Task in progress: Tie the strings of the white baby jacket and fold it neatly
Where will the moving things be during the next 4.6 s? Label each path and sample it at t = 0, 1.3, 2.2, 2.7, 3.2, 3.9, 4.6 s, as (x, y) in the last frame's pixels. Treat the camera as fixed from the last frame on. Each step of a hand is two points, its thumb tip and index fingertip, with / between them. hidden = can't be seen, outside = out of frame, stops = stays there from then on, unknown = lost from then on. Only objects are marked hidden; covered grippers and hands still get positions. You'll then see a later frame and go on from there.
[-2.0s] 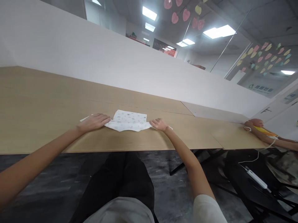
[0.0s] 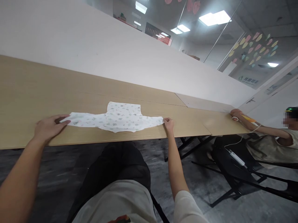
left hand: (68, 119)/(66, 116) (69, 119)/(66, 117) (69, 119)/(66, 117) (66, 118)/(63, 118) (63, 120)/(63, 118) (116, 103)/(114, 100) (118, 125)/(120, 123)
right hand: (164, 120)/(164, 120) (118, 115)/(116, 114) (115, 121)/(111, 118) (102, 118)/(101, 115) unknown

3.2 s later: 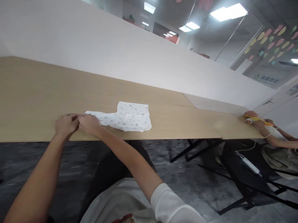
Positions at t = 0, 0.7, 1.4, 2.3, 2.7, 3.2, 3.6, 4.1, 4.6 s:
left hand: (79, 118)/(79, 116) (125, 103)/(124, 100) (127, 124)/(128, 122) (121, 119)/(122, 118) (118, 122)/(122, 118) (110, 126)/(114, 125) (114, 126)/(116, 125) (116, 121)/(117, 122) (118, 108)/(118, 109)

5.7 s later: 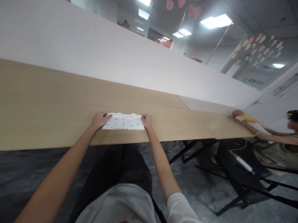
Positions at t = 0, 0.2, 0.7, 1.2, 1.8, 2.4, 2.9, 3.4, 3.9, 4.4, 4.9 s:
white patterned baby jacket: (124, 121) (123, 122) (123, 122) (126, 104) (124, 121) (126, 126) (127, 122) stops
left hand: (111, 115)/(109, 115) (111, 115)/(110, 116) (111, 115)/(109, 116) (109, 89)/(107, 92) (112, 104)/(106, 99) (87, 111)/(83, 110) (102, 108)/(104, 104) (127, 113)/(128, 112) stops
right hand: (142, 117)/(141, 116) (141, 117)/(140, 116) (141, 118)/(140, 117) (149, 99)/(149, 101) (145, 103)/(148, 104) (158, 116)/(157, 114) (152, 112)/(150, 109) (131, 112)/(129, 112) (131, 114)/(129, 114) (132, 113)/(130, 113) (133, 114)/(130, 111)

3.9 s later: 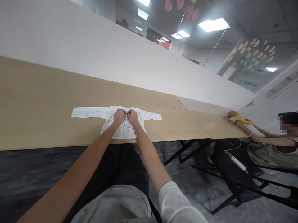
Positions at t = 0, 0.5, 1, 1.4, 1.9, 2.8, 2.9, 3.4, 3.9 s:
left hand: (125, 113)/(125, 113) (125, 113)/(126, 112) (126, 113)/(127, 113) (127, 114)/(128, 114) (126, 117)/(126, 118) (124, 117)/(125, 119) (124, 117)/(126, 119) (125, 117)/(127, 117) (128, 118)/(128, 117)
right hand: (129, 113)/(127, 113) (129, 113)/(127, 113) (130, 113)/(128, 110) (131, 113)/(128, 110) (132, 111)/(130, 109) (130, 119)/(128, 118) (130, 119)/(128, 117) (129, 117)/(128, 114) (130, 117)/(129, 113)

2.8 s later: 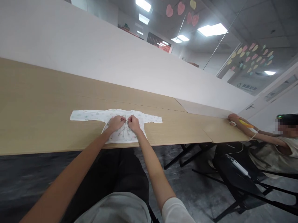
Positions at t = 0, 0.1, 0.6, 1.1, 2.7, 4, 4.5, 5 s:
right hand: (130, 122)/(128, 121) (130, 122)/(128, 120) (129, 120)/(128, 117) (130, 120)/(129, 116) (114, 132)/(111, 132) unknown

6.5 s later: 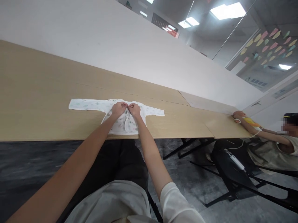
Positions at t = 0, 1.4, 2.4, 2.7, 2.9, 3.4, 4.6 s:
left hand: (127, 106)/(127, 106) (124, 106)/(124, 107) (125, 110)/(128, 110) (127, 112)/(128, 112) (127, 112)/(128, 112) (127, 111)/(128, 111) (125, 112)/(126, 112)
right hand: (128, 107)/(128, 107) (131, 106)/(129, 108) (127, 110)/(126, 109) (131, 112)/(129, 108) stops

